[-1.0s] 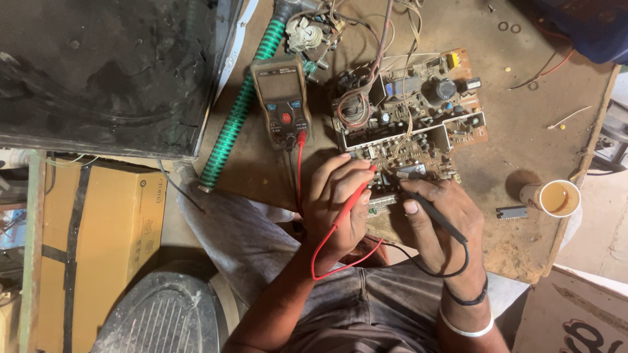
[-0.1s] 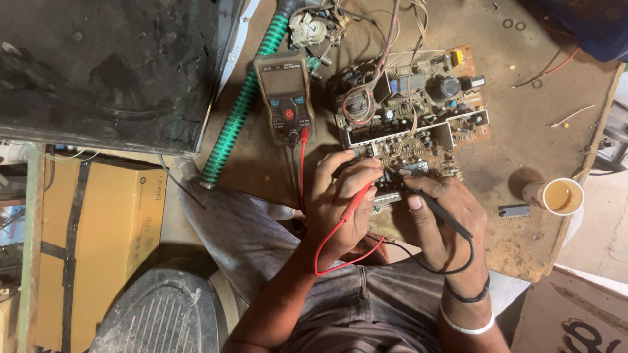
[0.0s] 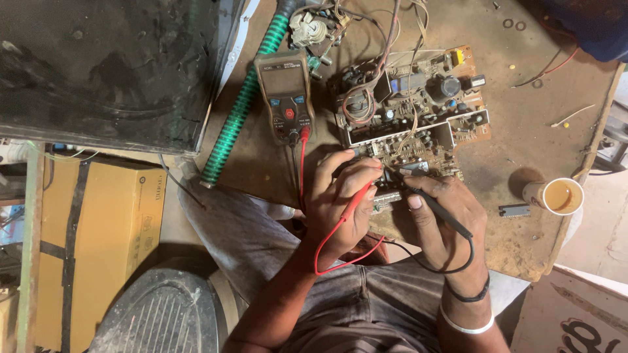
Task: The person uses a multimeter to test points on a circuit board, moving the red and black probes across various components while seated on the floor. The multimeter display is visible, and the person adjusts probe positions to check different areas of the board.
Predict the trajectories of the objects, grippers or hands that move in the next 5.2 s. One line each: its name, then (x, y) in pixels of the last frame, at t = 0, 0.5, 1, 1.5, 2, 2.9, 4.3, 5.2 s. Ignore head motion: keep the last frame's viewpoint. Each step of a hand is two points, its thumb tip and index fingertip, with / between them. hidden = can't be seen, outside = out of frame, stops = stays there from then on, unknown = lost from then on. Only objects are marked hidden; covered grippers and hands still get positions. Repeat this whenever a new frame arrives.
red multimeter probe: (357, 200) (355, 199) (358, 199) (359, 200) (358, 200) (359, 199) (338, 193) (332, 180)
left hand: (372, 183)/(377, 167) (373, 182)/(375, 167) (373, 184)/(376, 168) (374, 184)/(377, 168) (374, 183)/(378, 167) (374, 184)/(377, 167) (359, 183)/(362, 168) (344, 179)/(354, 171)

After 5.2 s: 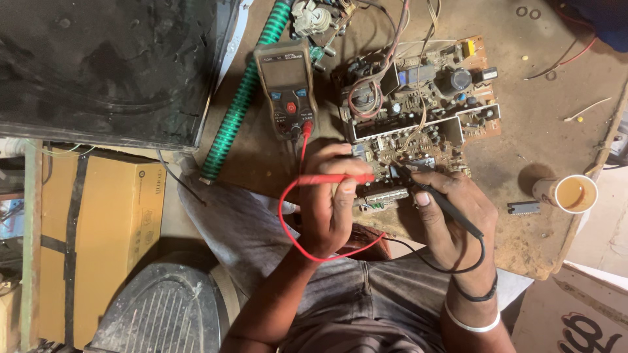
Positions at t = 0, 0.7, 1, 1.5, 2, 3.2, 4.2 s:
red multimeter probe: (336, 178) (354, 192) (353, 193) (354, 194) (354, 195) (360, 196) (363, 197)
black multimeter probe: (450, 209) (472, 207) (471, 207) (482, 202) (463, 208) (476, 204) (456, 201)
left hand: (349, 178)/(359, 169) (374, 179)/(372, 173) (375, 180)/(371, 175) (375, 182)/(372, 176) (374, 183)/(372, 177) (382, 184)/(379, 175) (382, 186)/(379, 175)
right hand: (417, 193)/(419, 176) (435, 196)/(426, 183) (437, 193)/(428, 184) (447, 188)/(435, 180) (426, 195)/(421, 182) (431, 191)/(424, 177) (420, 190)/(417, 176)

